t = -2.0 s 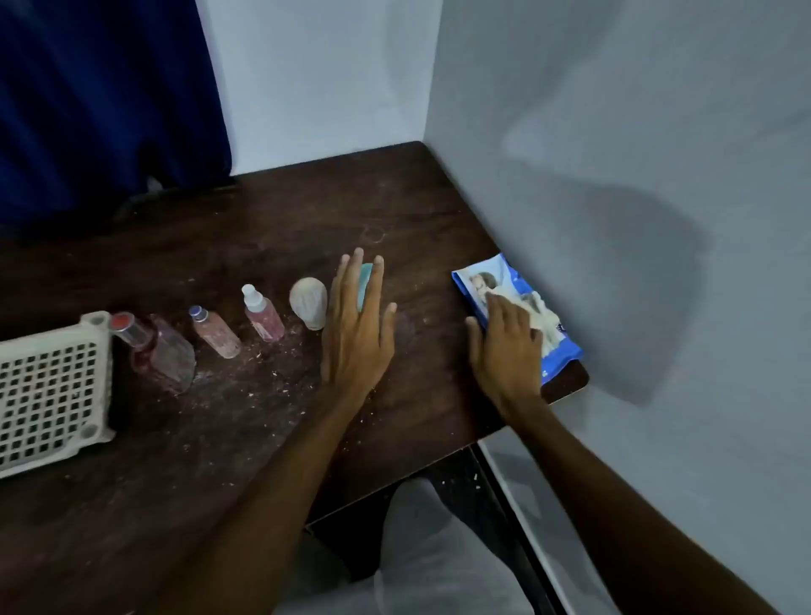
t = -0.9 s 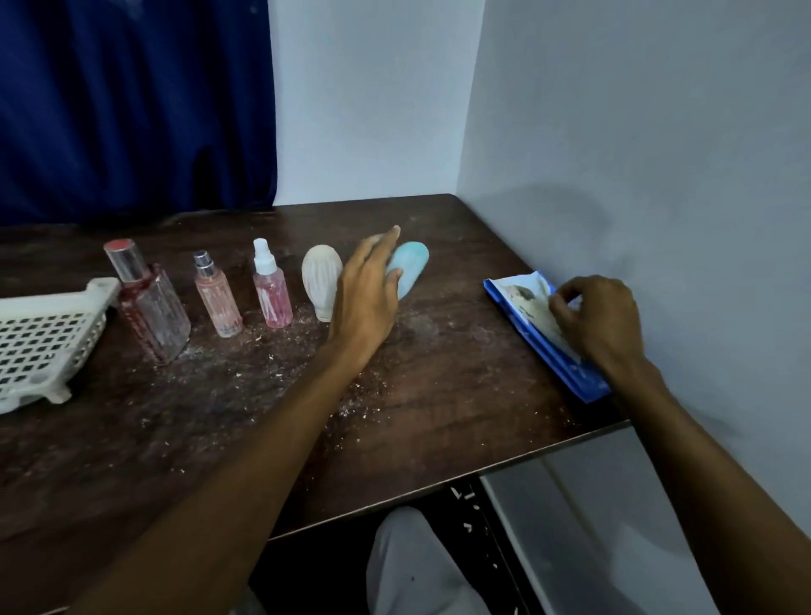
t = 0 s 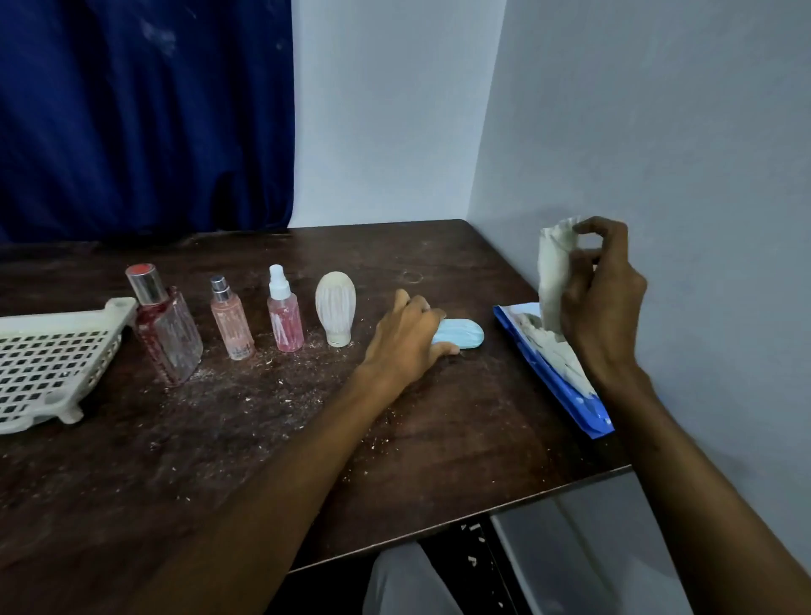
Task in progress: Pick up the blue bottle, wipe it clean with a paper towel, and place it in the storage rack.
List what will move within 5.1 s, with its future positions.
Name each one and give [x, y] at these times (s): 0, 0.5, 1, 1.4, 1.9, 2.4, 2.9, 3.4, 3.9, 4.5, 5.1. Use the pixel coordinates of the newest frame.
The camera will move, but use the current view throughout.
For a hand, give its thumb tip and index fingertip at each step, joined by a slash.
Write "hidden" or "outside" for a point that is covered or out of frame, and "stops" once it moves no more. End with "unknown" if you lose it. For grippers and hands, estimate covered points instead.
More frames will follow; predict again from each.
light blue squeeze bottle with white cap: [454, 335] [408, 322] [392, 312] [387, 310] [388, 325] [386, 333] [383, 332] [385, 339] [387, 344] [358, 342] [285, 376]
white paper towel wipe: [554, 273] [483, 322] [445, 347] [446, 331] [433, 316] [393, 291] [387, 295] [390, 296] [389, 298] [377, 300] [296, 344]
left hand: [457, 343]/[442, 308] [400, 315]/[419, 314] [374, 305]/[395, 297] [370, 306]/[386, 293] [375, 316]/[390, 298] [376, 306]/[402, 308] [373, 306]/[399, 308] [380, 309]/[404, 305] [381, 316]/[403, 314] [351, 309]/[376, 308] [271, 347]/[298, 336]
right hand: [576, 261]/[579, 231] [487, 310]/[511, 262] [468, 329]/[446, 304] [449, 320]/[461, 294] [445, 310]/[443, 296] [409, 291]/[398, 277] [412, 321]/[393, 288] [398, 301]/[390, 285] [397, 299]/[388, 300] [388, 293]/[378, 284] [307, 332]/[311, 317]

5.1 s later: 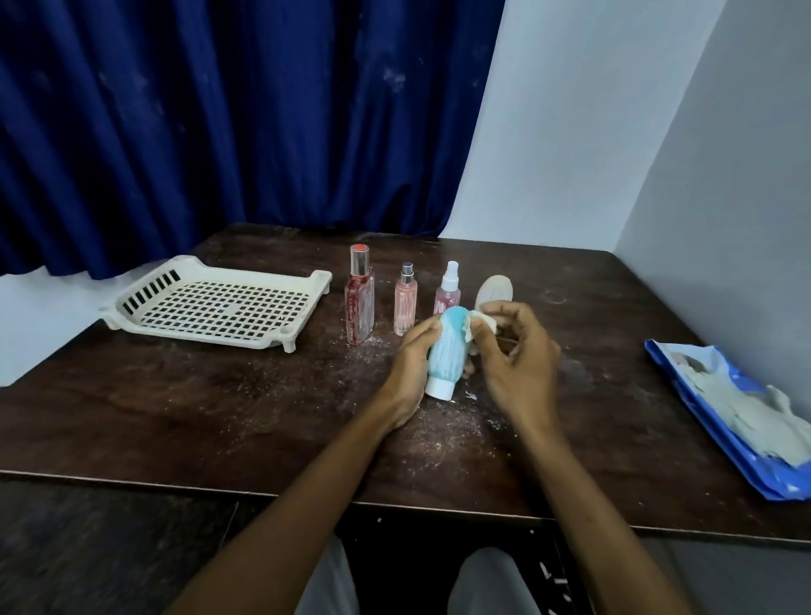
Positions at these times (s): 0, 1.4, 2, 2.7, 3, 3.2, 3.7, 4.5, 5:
white paper towel wipe: [479, 323] [473, 321] [475, 321] [470, 314] [473, 313] [468, 325] [473, 320] [464, 327] [457, 332]
left hand: [442, 327]/[465, 322] [438, 326]/[462, 318] [452, 327]/[465, 319] [457, 338]/[476, 320] [458, 335]/[473, 319] [456, 339]/[470, 324] [461, 335]/[471, 316] [458, 334]/[465, 314] [454, 337]/[463, 318]
right hand: [480, 318]/[483, 307] [477, 323]/[476, 309] [478, 321]/[476, 306] [474, 315]/[469, 304] [475, 314]/[469, 305] [474, 330]/[469, 330] [477, 327]/[470, 321] [469, 334]/[464, 327] [466, 343]/[461, 333]

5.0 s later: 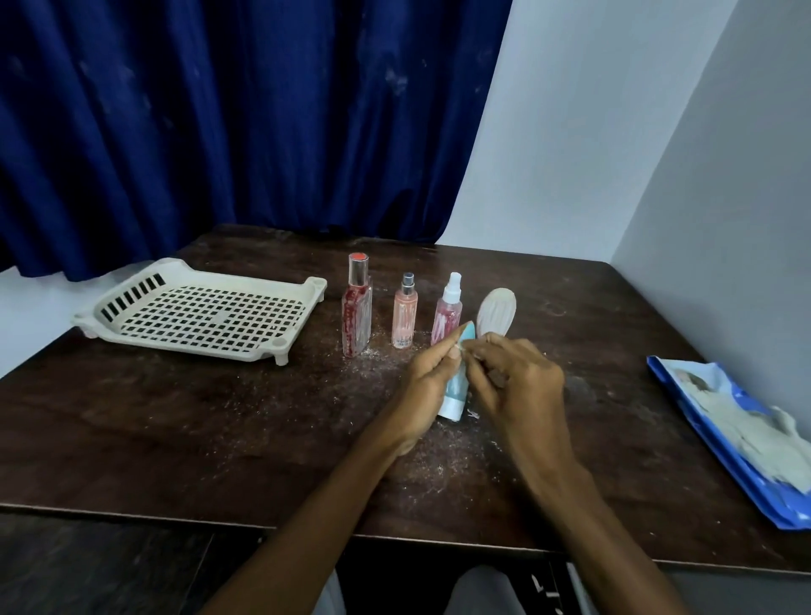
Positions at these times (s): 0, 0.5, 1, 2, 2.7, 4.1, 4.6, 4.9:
light blue squeeze bottle with white cap: [457, 375] [454, 371] [446, 375] [442, 376] [441, 377] [445, 378] stops
white paper towel wipe: [461, 349] [494, 351] [467, 351] [464, 362] [458, 365] [452, 367] [459, 360] [457, 367]
left hand: [456, 353]/[464, 332] [451, 349]/[463, 332] [441, 335]/[466, 335] [437, 335]/[465, 336] [437, 335]/[465, 336] [447, 338]/[472, 324] [453, 343]/[470, 323] [451, 345]/[469, 326]
right hand: [470, 360]/[465, 350] [500, 346]/[499, 338] [471, 363]/[472, 341] [472, 373]/[467, 356] [468, 375]/[464, 358] [462, 375]/[454, 358] [467, 365]/[461, 350] [466, 375]/[459, 359]

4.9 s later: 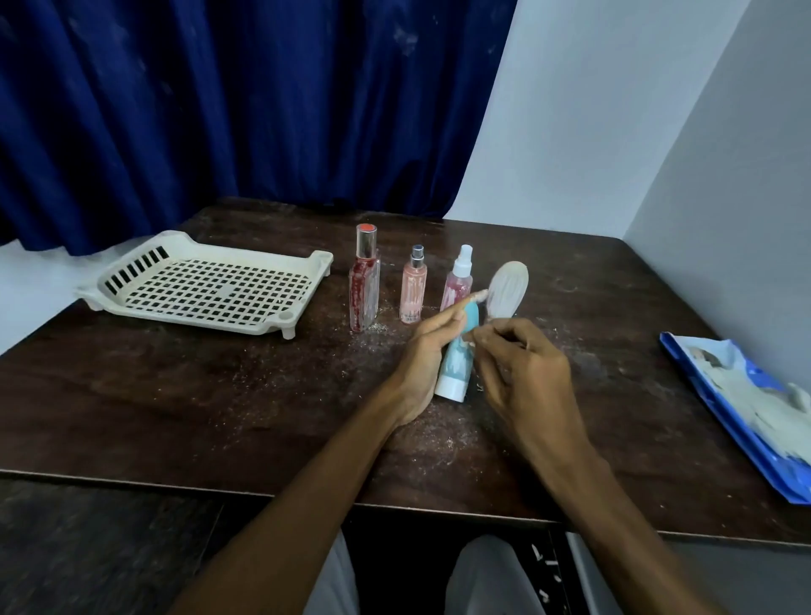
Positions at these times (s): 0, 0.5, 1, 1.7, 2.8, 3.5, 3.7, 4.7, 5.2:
white paper towel wipe: [469, 341] [455, 345] [467, 347] [494, 351] [478, 314] [475, 370] [483, 368] [486, 373] [473, 375]
left hand: [462, 319]/[480, 300] [461, 317]/[482, 300] [461, 317]/[480, 302] [437, 314]/[473, 306] [454, 308]/[478, 315] [446, 306]/[472, 307] [450, 308]/[478, 310] [460, 310]/[477, 299] [465, 312]/[479, 298]
right hand: [477, 349]/[470, 333] [464, 349]/[462, 341] [475, 356]/[471, 341] [503, 352]/[499, 341] [488, 323]/[479, 309] [474, 373]/[473, 356] [482, 370]/[481, 356] [484, 376]/[484, 360] [475, 388]/[475, 373]

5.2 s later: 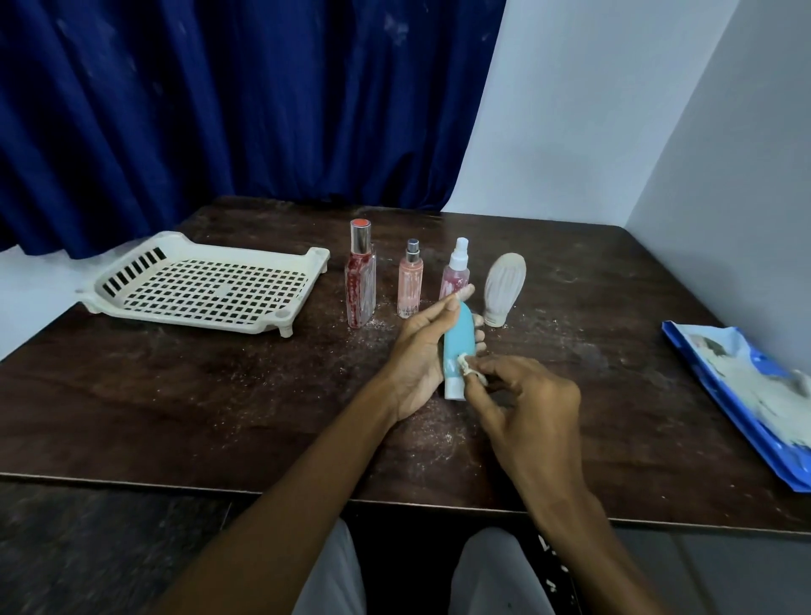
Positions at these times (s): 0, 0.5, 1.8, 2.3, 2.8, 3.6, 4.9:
white paper towel wipe: [470, 369] [480, 365] [463, 355] [471, 365] [484, 363] [473, 315] [465, 354]
left hand: [461, 305]/[475, 291] [465, 308]/[479, 287] [467, 308]/[479, 286] [459, 306]/[473, 286] [458, 302]/[476, 287] [444, 305]/[470, 302] [444, 294]/[476, 302]
right hand: [473, 382]/[472, 367] [479, 369]/[475, 357] [469, 372]/[465, 353] [477, 379]/[473, 357] [489, 369]/[482, 350] [481, 323]/[475, 307] [466, 359]/[464, 338]

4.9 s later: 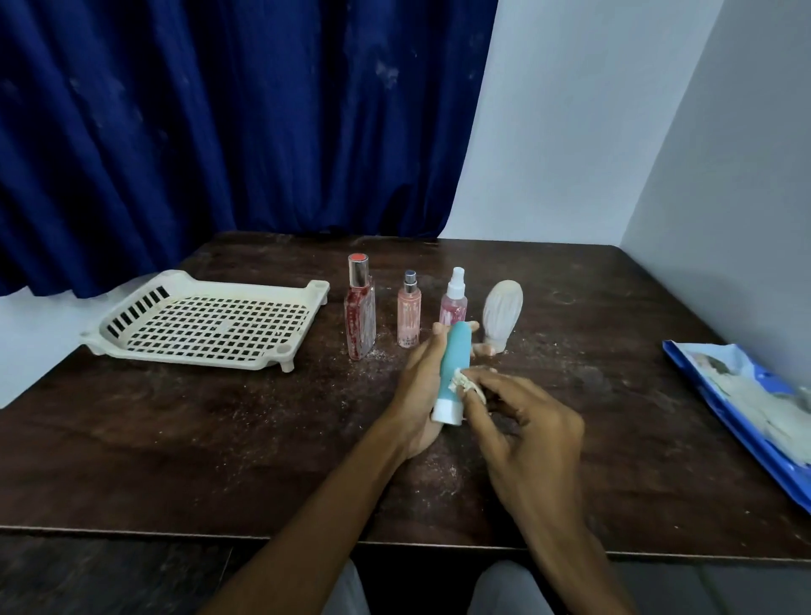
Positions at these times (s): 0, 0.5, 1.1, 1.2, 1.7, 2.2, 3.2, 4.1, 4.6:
white paper towel wipe: [466, 385] [467, 358] [474, 347] [480, 344] [481, 328] [483, 327] [490, 325] [476, 338] [464, 361]
left hand: [443, 324]/[475, 330] [443, 317]/[496, 332] [461, 328]/[493, 342] [461, 329]/[494, 353] [460, 329]/[490, 361] [464, 328]/[487, 365] [455, 332]/[495, 364] [441, 330]/[463, 349] [440, 334]/[476, 354]
right hand: [468, 390]/[465, 369] [471, 360]/[468, 342] [474, 348]/[476, 329] [474, 346]/[472, 330] [483, 329]/[476, 318] [489, 332]/[481, 316] [497, 322]/[492, 307] [479, 338]/[472, 328] [472, 367]/[464, 351]

